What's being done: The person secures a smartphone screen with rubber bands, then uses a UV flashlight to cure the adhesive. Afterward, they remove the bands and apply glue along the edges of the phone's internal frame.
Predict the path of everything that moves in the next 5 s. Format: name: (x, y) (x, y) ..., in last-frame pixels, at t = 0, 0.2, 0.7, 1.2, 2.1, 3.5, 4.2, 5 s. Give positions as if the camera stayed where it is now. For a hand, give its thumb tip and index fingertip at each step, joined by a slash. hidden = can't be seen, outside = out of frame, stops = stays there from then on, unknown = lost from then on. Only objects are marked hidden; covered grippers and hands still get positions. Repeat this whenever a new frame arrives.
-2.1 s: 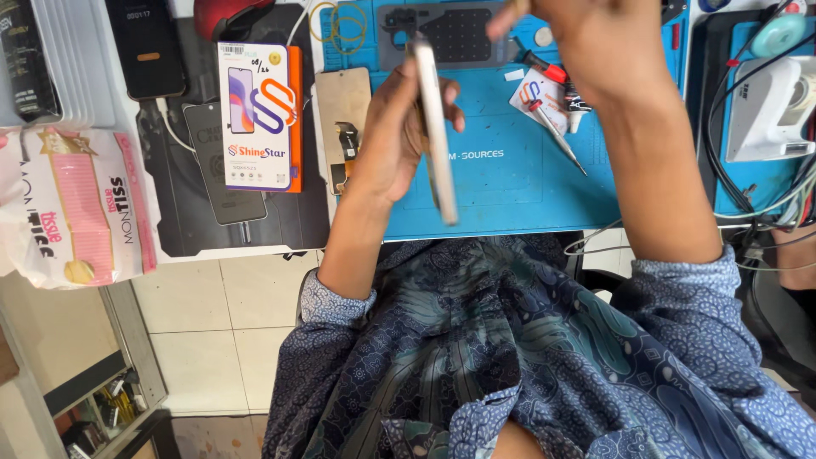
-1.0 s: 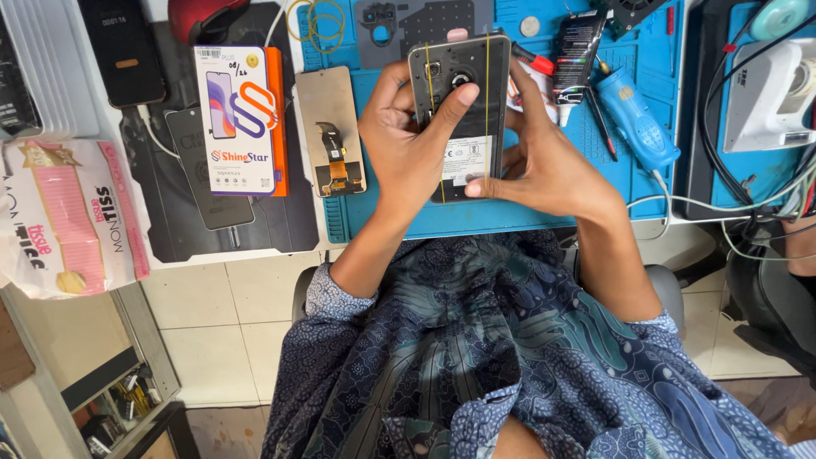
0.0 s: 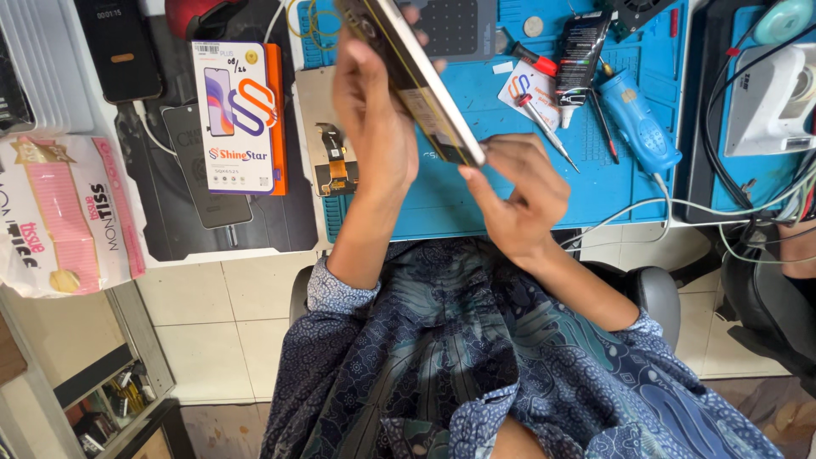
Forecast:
smartphone with ShineStar screen film: (414, 79) (415, 87) (310, 93) (233, 102) (418, 127) (501, 135) (413, 112) (442, 127)
yellow rubber band: (414, 87) (440, 77) (335, 84) (257, 89) (428, 130) hidden (437, 121) hidden
yellow rubber band: hidden hidden hidden hidden hidden (501, 129) (528, 106) (492, 76)
left hand: (360, 57)/(389, 20) (336, 53)/(426, 11) (237, 65)/(306, 25) (169, 101)/(210, 38) (405, 102)/(447, 75) (499, 135)/(483, 67) (355, 55)/(452, 68) (402, 136)/(426, 53)
right hand: (461, 169)/(481, 152) (447, 180)/(456, 167) (473, 54)/(477, 35) (350, 43)/(338, 34) outside (520, 151)/(460, 32) (625, 114)/outside (478, 86)/outside

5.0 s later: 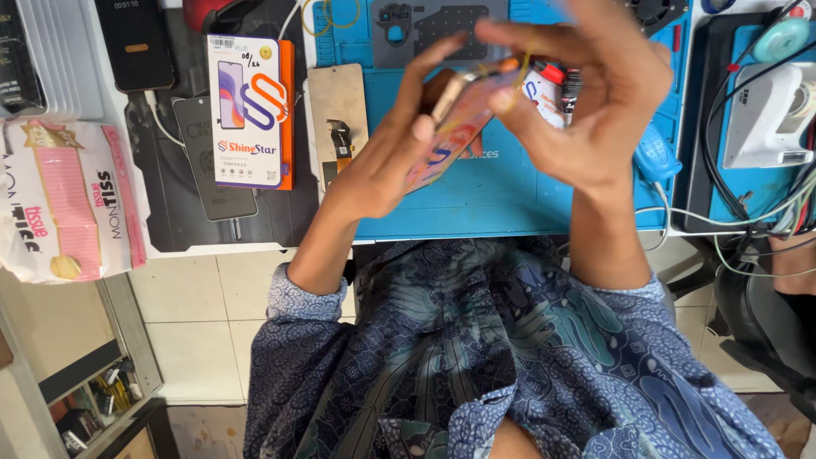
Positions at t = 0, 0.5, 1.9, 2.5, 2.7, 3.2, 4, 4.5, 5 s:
smartphone with ShineStar screen film: (456, 121) (476, 125) (272, 110) (300, 81) (341, 78) (428, 74) (445, 84) stops
yellow rubber band: hidden hidden hidden hidden hidden (457, 72) (475, 81) (480, 85) (476, 79)
yellow rubber band: (507, 74) (481, 117) (282, 72) (297, 37) (339, 32) (423, 31) (441, 55) stops
yellow rubber band: hidden hidden hidden hidden (405, 16) (538, 67) (530, 103) (530, 101) (536, 111)
left hand: (418, 127)/(443, 51) (455, 122)/(467, 54) (216, 61)/(304, 64) (234, 43)/(329, 44) (274, 37)/(368, 28) (366, 31)/(449, 17) (381, 61)/(449, 45) (381, 63)/(447, 49) (379, 62)/(465, 51)
right hand: (492, 84)/outside (503, 70)/(490, 71) unknown

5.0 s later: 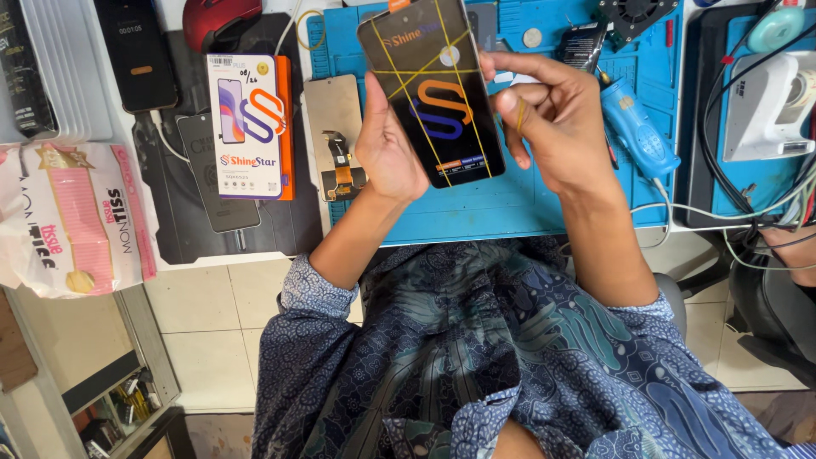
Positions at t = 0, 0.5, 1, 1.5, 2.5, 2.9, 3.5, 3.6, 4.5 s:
smartphone with ShineStar screen film: (431, 92) (444, 101) (443, 101) (445, 100) (423, 89) (419, 98) (413, 101) (413, 101) (467, 147)
yellow rubber band: (460, 87) (474, 98) (475, 97) (478, 96) (455, 76) (448, 86) (443, 89) (442, 89) (474, 166)
yellow rubber band: (422, 70) (435, 83) (437, 86) (440, 85) (414, 68) (410, 79) (405, 82) (405, 82) hidden
yellow rubber band: (522, 115) (523, 113) (526, 114) (527, 113) (508, 133) (499, 144) (492, 144) (492, 144) (524, 130)
left hand: (364, 76)/(447, 61) (380, 86)/(442, 65) (379, 90)/(442, 71) (380, 89)/(444, 71) (356, 80)/(441, 56) (329, 67)/(430, 38) (324, 64)/(414, 34) (324, 63)/(414, 32) (460, 160)/(466, 92)
right hand: (498, 99)/(487, 62) (500, 92)/(494, 74) (505, 94)/(499, 72) (505, 92)/(499, 72) (487, 124)/(476, 90) (480, 131)/(469, 105) (474, 133)/(470, 83) (473, 135)/(469, 86) (528, 143)/(518, 30)

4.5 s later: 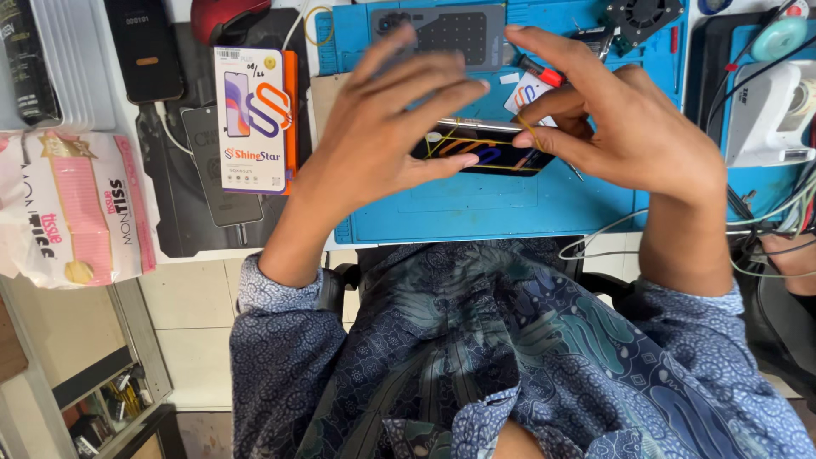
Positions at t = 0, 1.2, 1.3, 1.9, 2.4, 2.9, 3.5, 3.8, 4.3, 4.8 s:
smartphone with ShineStar screen film: (472, 147) (446, 57) (417, 48) (481, 62) (511, 74) (496, 97) (465, 118) (470, 109) (482, 121) (480, 127)
yellow rubber band: (478, 166) hidden hidden (456, 59) hidden hidden (468, 141) (472, 134) (477, 145) (478, 149)
yellow rubber band: hidden (416, 108) (403, 95) (456, 122) hidden hidden (424, 138) (430, 141) hidden hidden
yellow rubber band: (528, 130) (456, 79) (449, 71) (582, 65) (543, 53) (506, 93) (479, 118) (486, 109) (494, 119) (492, 127)
left hand: (464, 159)/(472, 92) (423, 73)/(392, 30) (403, 61)/(371, 23) (464, 96)/(429, 64) (485, 104)/(472, 72) (475, 117)/(473, 76) (462, 132)/(442, 76) (476, 178)/(444, 41) (471, 158)/(447, 63) (465, 168)/(466, 81)
right hand: (531, 143)/(524, 31) (518, 103)/outside (536, 107)/outside (504, 104)/outside outside/(548, 11) (524, 45)/(521, 43) (499, 160)/(480, 57) (487, 149)/(513, 53) (507, 155)/(530, 61) (510, 164)/(510, 84)

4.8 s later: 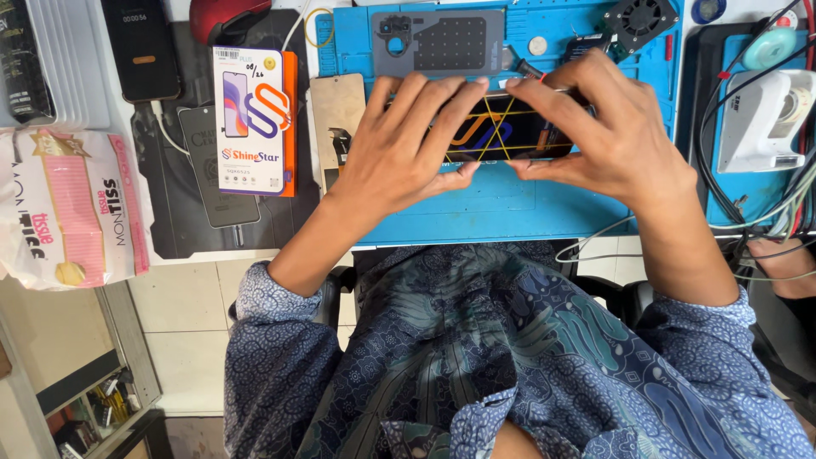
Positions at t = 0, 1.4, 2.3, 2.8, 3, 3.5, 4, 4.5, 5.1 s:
smartphone with ShineStar screen film: (485, 128) (373, 184) (410, 174) (438, 160) (444, 158) (407, 129) (464, 146) (494, 111) (428, 153)
yellow rubber band: (482, 149) hidden (403, 166) (393, 148) (388, 141) (377, 121) (440, 151) (432, 146) (423, 139)
yellow rubber band: hidden (361, 214) (383, 200) (407, 187) (414, 186) (404, 187) (465, 193) (433, 183) (392, 171)
yellow rubber band: (497, 128) (371, 179) (420, 177) (452, 156) (457, 157) (407, 137) (466, 161) (455, 157) (441, 151)
yellow rubber band: hidden hidden hidden (487, 113) (482, 138) (507, 123) (564, 82) (503, 106) (483, 138)
left hand: (467, 169)/(474, 80) (339, 140)/(402, 149) (417, 139)/(457, 166) (471, 110)/(467, 158) (477, 115)/(477, 143) (352, 72)/(453, 86) (404, 140)/(488, 100) (478, 138)/(486, 130) (464, 97)/(478, 160)
right hand: (513, 166)/(517, 85) (419, 37)/(408, 14) outside (490, 161)/outside (495, 164)/outside (582, 148)/(618, 24) (591, 112)/outside (489, 98)/(483, 91) (501, 176)/(482, 86)

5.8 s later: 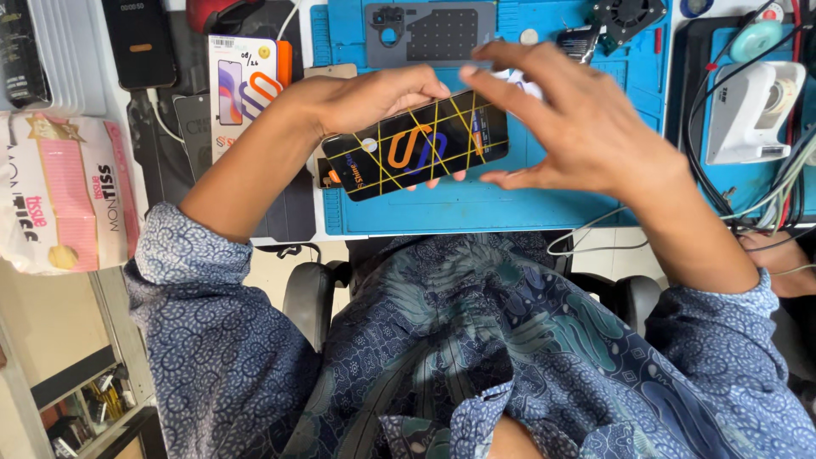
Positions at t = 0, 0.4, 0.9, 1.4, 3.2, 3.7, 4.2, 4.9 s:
smartphone with ShineStar screen film: (416, 145) (429, 141) (393, 101) (409, 73) (426, 100) stops
yellow rubber band: (411, 130) (424, 126) hidden hidden (403, 100) (404, 95) (424, 98) hidden
yellow rubber band: (381, 162) (392, 156) (396, 102) (402, 41) (422, 64) (423, 59) (431, 62) hidden
yellow rubber band: (432, 143) (443, 139) (428, 114) (411, 87) (427, 130) (428, 124) (433, 130) hidden
yellow rubber band: (472, 130) (486, 127) (455, 127) (425, 127) (429, 167) (428, 164) (430, 165) (434, 169)
black and green UV lamp with fan: (627, 13) (627, 13) (627, 13) (607, 14) hidden hidden outside (432, 49)
left hand: (445, 90)/(466, 152) (457, 84)/(469, 112) (302, 171)/(398, 26) (349, 44)/(461, 32) (370, 80)/(456, 71) (370, 85)/(455, 85) (389, 96)/(462, 94) (384, 83)/(481, 109)
right hand: (497, 173)/(479, 78) (504, 173)/(495, 80) (437, 168)/(483, 79) (596, 42)/(622, 6) unknown

